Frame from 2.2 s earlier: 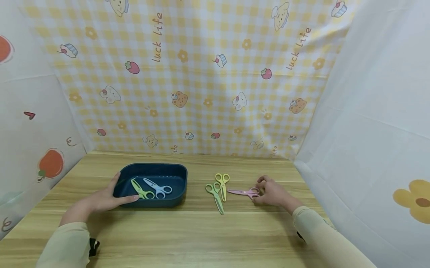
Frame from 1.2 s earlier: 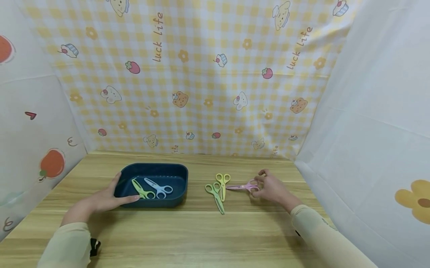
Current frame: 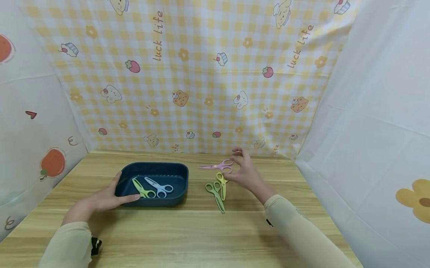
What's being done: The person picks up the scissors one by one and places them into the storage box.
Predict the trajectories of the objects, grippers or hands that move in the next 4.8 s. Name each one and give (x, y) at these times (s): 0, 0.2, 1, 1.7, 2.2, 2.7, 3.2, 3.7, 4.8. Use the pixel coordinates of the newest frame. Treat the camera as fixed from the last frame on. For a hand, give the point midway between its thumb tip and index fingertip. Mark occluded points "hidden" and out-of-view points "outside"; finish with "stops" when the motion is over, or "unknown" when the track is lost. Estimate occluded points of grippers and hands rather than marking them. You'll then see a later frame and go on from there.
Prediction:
pink scissors: (218, 166) (207, 167) (176, 171) (172, 178) (170, 180) stops
right hand: (223, 169) (212, 169) (178, 175) (175, 183) (171, 187) (170, 190) (168, 177) (171, 175) (209, 164)

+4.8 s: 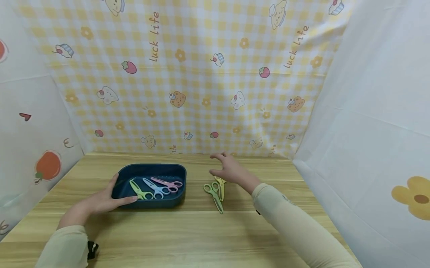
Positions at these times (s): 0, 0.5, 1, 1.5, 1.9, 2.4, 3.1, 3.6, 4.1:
yellow scissors: (222, 185) (222, 185) (222, 185) (227, 189) (234, 191) (234, 191) (236, 191) stops
right hand: (207, 165) (219, 175) (220, 182) (227, 187) (236, 195) (241, 191) (243, 194) stops

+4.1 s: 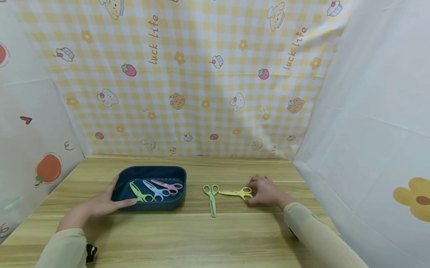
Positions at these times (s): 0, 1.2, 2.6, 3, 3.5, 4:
yellow scissors: (238, 194) (217, 168) (153, 170) (147, 180) (144, 187) (143, 193)
right hand: (243, 197) (223, 171) (158, 171) (152, 181) (149, 191) (148, 198)

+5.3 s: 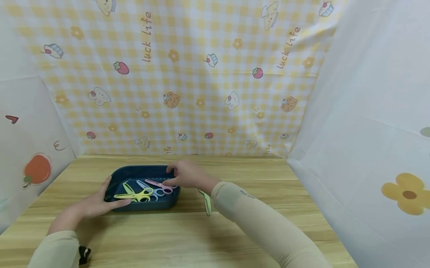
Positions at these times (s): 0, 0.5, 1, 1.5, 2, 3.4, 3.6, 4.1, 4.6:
pale green scissors: (207, 199) (207, 199) (207, 199) (207, 197) (209, 197) (228, 198) (229, 197) stops
right hand: (161, 180) (187, 169) (202, 177) (205, 190) (207, 193) (232, 210) (231, 210) (235, 209) (234, 205)

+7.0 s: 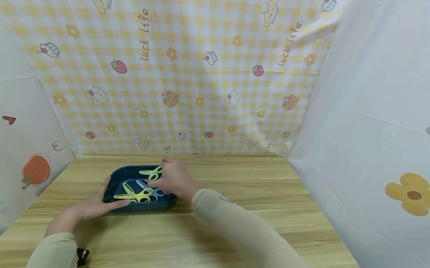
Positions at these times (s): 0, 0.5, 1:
pale green scissors: (152, 173) (145, 183) (148, 185)
right hand: (153, 183) (147, 193) (151, 194)

